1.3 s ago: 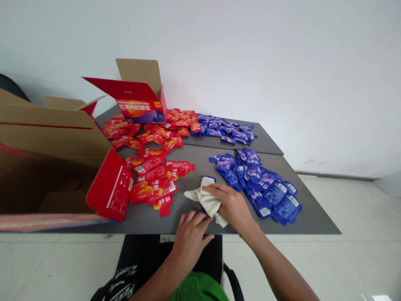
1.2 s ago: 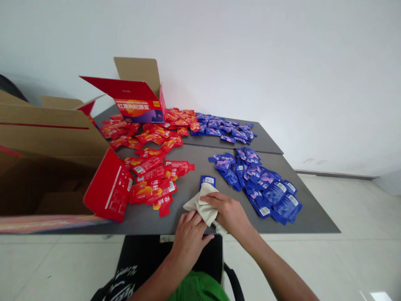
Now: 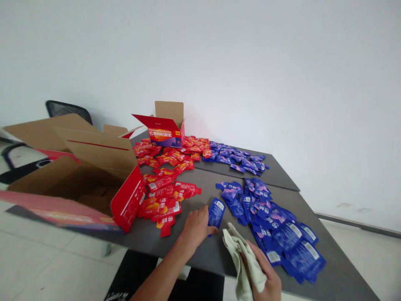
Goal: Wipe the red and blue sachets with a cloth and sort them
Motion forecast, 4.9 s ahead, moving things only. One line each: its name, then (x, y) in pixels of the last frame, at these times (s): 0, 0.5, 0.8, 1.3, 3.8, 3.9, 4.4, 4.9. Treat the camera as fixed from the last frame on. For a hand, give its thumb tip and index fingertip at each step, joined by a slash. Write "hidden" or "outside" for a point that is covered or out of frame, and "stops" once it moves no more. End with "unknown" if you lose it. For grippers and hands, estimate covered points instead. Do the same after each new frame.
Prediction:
off-white cloth: (243, 261) (246, 276) (248, 281) (242, 279) hidden (242, 280) (248, 279) (216, 239)
blue sachet: (216, 214) (224, 205) (251, 191) (255, 204) stops
left hand: (215, 229)/(209, 210) (227, 201)/(223, 212) (254, 185)/(252, 195) (252, 210)/(248, 220) (215, 212)/(213, 208) (210, 218)/(207, 206) (206, 259)/(214, 240) (207, 273)/(210, 251)
right hand: (245, 259)/(244, 245) (245, 273)/(241, 256) (246, 280)/(243, 262) (248, 276)/(236, 263) unknown

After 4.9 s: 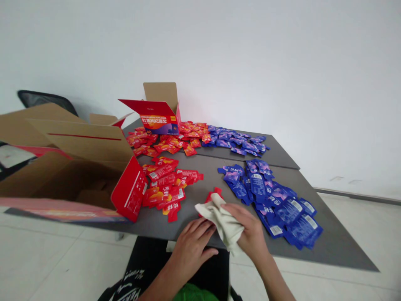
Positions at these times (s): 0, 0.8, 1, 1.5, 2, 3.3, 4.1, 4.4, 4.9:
off-white cloth: (222, 221) (214, 198) (218, 194) (218, 191) (218, 190) (212, 207) (252, 236) (249, 240) (250, 240)
red sachet: (211, 206) (210, 210) (210, 208) (211, 207) (211, 206) (209, 205) (215, 206) (215, 205) (225, 205)
left hand: (216, 250)/(217, 231) (213, 248)/(215, 230) (213, 248)/(215, 230) (213, 246)/(215, 229) (212, 244)/(214, 229) (212, 246)/(212, 232) (217, 203)/(217, 193) (222, 200)/(217, 187) (226, 206)/(229, 208)
right hand: (228, 222)/(221, 209) (219, 201)/(210, 191) (223, 197)/(215, 185) (222, 195)/(215, 184) (223, 194)/(215, 184) (216, 208)/(208, 195) (254, 234)/(255, 221) (252, 237)/(250, 224) (253, 236)/(251, 222)

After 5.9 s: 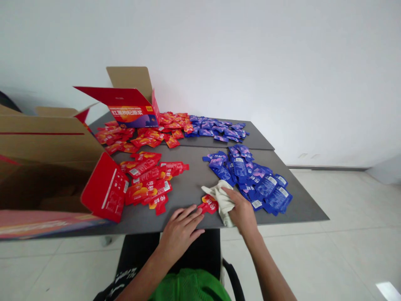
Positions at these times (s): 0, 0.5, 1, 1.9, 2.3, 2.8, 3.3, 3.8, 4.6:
off-white cloth: (222, 200) (217, 202) (210, 205) (205, 210) (219, 200) (218, 201) (223, 197) (225, 196) (244, 211)
red sachet: (211, 203) (210, 203) (214, 200) (215, 198) (212, 201) (211, 201) (211, 201) (211, 201) (215, 196)
left hand: (203, 228)/(205, 216) (203, 226)/(205, 216) (204, 225)/(205, 216) (205, 224)/(205, 216) (206, 224)/(205, 214) (206, 223)/(205, 215) (205, 223)/(205, 215) (204, 225)/(205, 216) (210, 200)/(208, 188)
right hand: (227, 201)/(220, 189) (223, 205)/(217, 192) (215, 206)/(209, 194) (216, 209)/(208, 196) (224, 201)/(219, 188) (223, 202)/(218, 188) (226, 197)/(222, 185) (227, 197)/(223, 185) (245, 209)/(248, 199)

